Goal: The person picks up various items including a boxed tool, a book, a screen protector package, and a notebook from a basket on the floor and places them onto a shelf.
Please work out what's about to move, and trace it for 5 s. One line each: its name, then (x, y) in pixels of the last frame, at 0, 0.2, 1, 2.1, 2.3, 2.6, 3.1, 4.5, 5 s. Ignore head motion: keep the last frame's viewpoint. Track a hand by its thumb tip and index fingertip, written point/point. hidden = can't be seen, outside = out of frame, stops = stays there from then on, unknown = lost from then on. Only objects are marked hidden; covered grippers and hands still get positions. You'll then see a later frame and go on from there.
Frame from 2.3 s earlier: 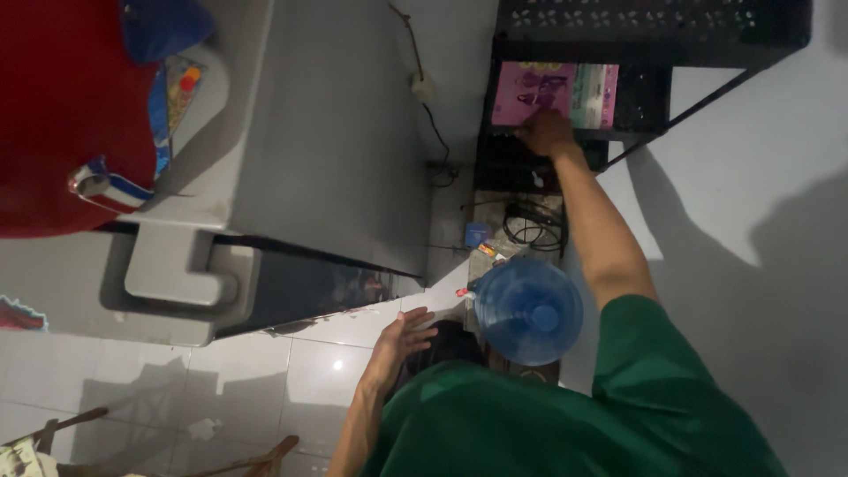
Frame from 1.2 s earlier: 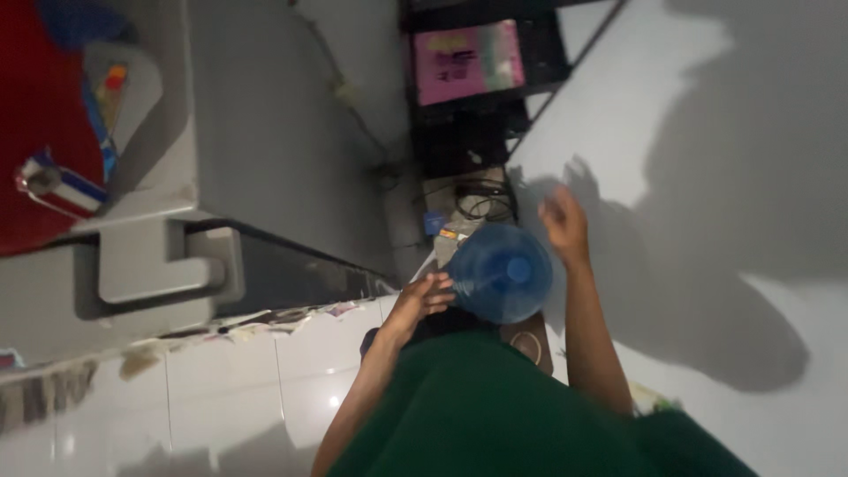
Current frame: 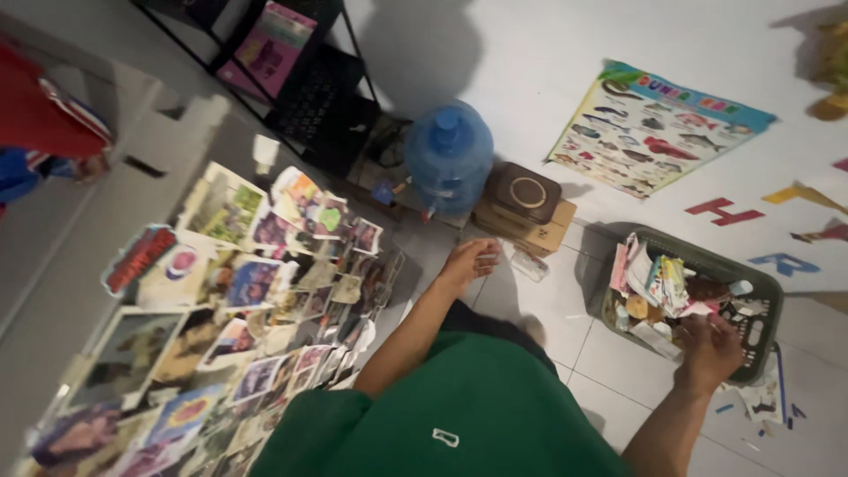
white handwritten notebook: (640, 272) (640, 272) (640, 272) (640, 272) (640, 272) (634, 271) (627, 272) (835, 346) (846, 421)
teal Islam children's book: (665, 285) (665, 285) (665, 285) (665, 285) (665, 285) (665, 285) (652, 300) outside outside
left hand: (482, 244)/(493, 243) (518, 244)/(525, 254) (669, 333)/(668, 334) (644, 307)/(640, 309) (627, 289)/(622, 285) (615, 276)/(606, 267) (613, 277)/(607, 272) (786, 342)/(795, 350) (817, 419)/(819, 408)
right hand: (698, 317)/(708, 313) (722, 354)/(739, 349) outside (716, 348)/(709, 342) (663, 331)/(655, 325) (652, 311)/(649, 308) (640, 299)/(636, 305) outside outside

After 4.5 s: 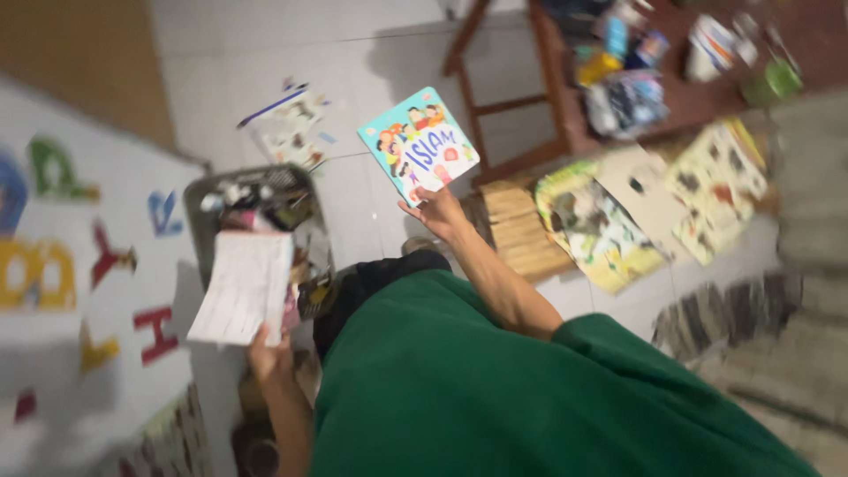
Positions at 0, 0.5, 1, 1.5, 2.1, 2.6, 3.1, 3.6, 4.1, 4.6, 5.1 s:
white handwritten notebook: (245, 288) (306, 227) (363, 217) (343, 253) outside outside outside outside outside outside outside
teal Islam children's book: (419, 146) (555, 127) (598, 125) (601, 125) (585, 146) stops
left hand: (274, 330)/(273, 310) (321, 264)/(306, 252) (375, 261)/(359, 248) (365, 296)/(346, 288) outside outside outside outside outside outside outside
right hand: (420, 194)/(426, 172) (542, 164)/(546, 155) (582, 161)/(584, 155) (574, 155)/(565, 159) (352, 325)/(345, 322) outside outside outside outside outside outside

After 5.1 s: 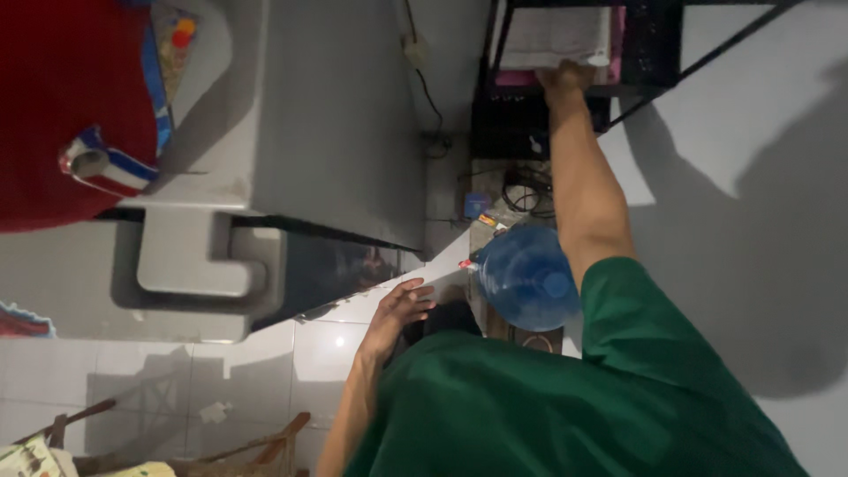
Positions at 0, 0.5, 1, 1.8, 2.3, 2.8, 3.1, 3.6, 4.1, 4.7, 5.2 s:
pink scribbled book: (503, 474) (503, 474) (503, 474) (503, 474) (503, 474) (503, 474) (503, 474) (503, 474) (504, 474) outside outside
left hand: (414, 295)/(422, 283) (408, 301)/(417, 289) (433, 298)/(444, 287) (440, 352)/(449, 357) outside outside outside (471, 446)/(470, 440) (490, 458)/(492, 454) outside outside
right hand: (569, 46)/(581, 42) (578, 47)/(601, 35) (590, 255)/(590, 282) outside outside outside outside outside outside outside outside

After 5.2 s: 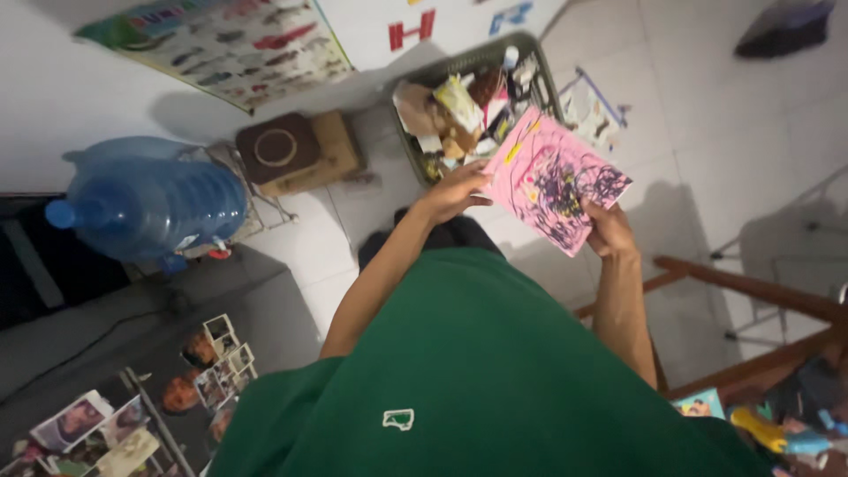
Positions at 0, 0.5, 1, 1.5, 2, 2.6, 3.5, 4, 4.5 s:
pink scribbled book: (554, 180) (425, 101) (137, 340) (139, 350) (123, 338) outside outside outside outside
left hand: (488, 179)/(498, 167) (377, 207)/(366, 165) (145, 281)/(156, 250) (125, 345)/(154, 335) (79, 378)/(39, 386) (9, 388)/outside outside (61, 359)/(56, 354) (133, 336)/(153, 333)
right hand: (583, 199)/(581, 181) (457, 164)/(455, 140) (225, 370)/(166, 393) (207, 413)/(162, 387) (146, 307)/(126, 288) outside outside outside (323, 93)/(321, 103)

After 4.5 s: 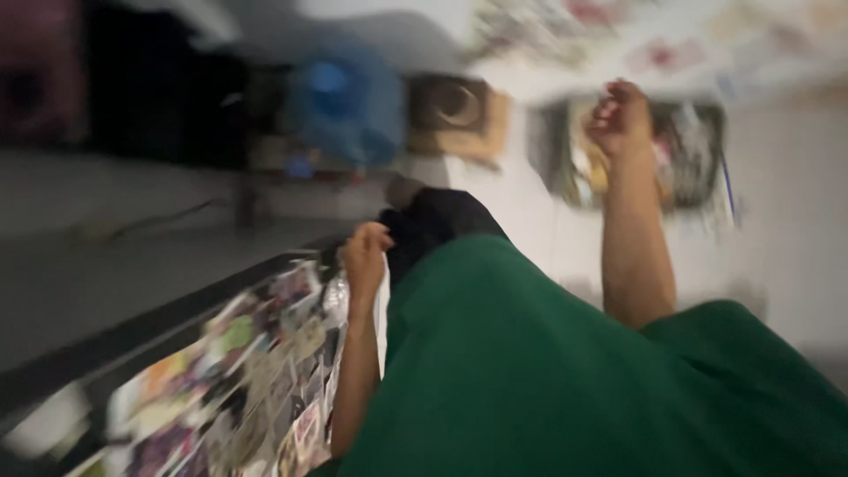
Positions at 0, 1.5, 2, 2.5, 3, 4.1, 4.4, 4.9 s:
hydrogel screen protector package: hidden (600, 162) (583, 169) (696, 187) outside outside outside outside
left hand: (376, 226)/(384, 231) (581, 215)/(571, 217) (551, 225)/(546, 231) (575, 200)/(573, 212) outside outside outside outside
right hand: (624, 83)/(617, 91) (589, 210)/(585, 209) (567, 179)/(563, 180) (696, 218)/(692, 217) outside outside outside outside

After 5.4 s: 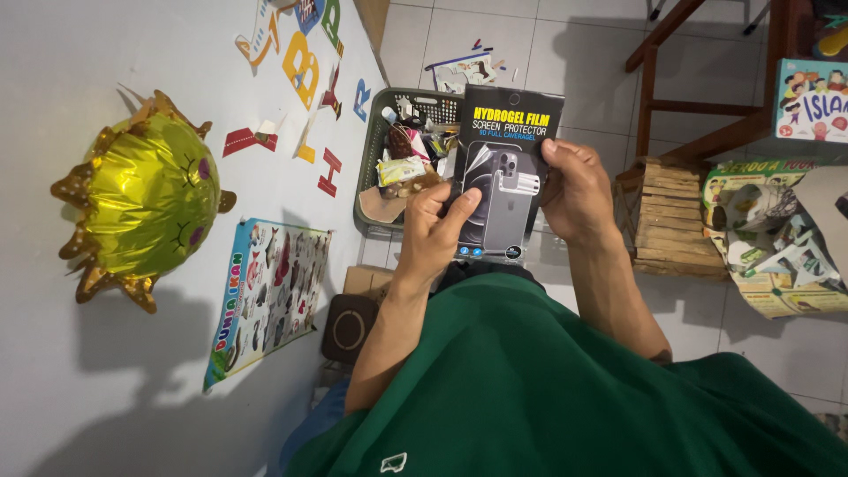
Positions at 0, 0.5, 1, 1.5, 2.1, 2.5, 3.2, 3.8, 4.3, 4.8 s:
hydrogel screen protector package: (506, 175) (503, 181) (508, 181) (490, 163) (494, 183) (496, 179) (489, 180) (491, 167) stops
left hand: (475, 194)/(485, 200) (479, 201)/(485, 211) (479, 204)/(445, 228) (467, 195)/(460, 214) (469, 190)/(479, 186) (468, 186)/(471, 199) (458, 188)/(455, 215) (454, 186)/(461, 176) (462, 188)/(444, 149) (460, 190)/(435, 144)
right hand: (552, 145)/(531, 153) (552, 145)/(530, 155) (558, 144)/(535, 152) (508, 217)/(503, 213) (513, 237)/(506, 230) (516, 229)/(506, 222) (515, 222)/(501, 215) (510, 210)/(503, 182) stops

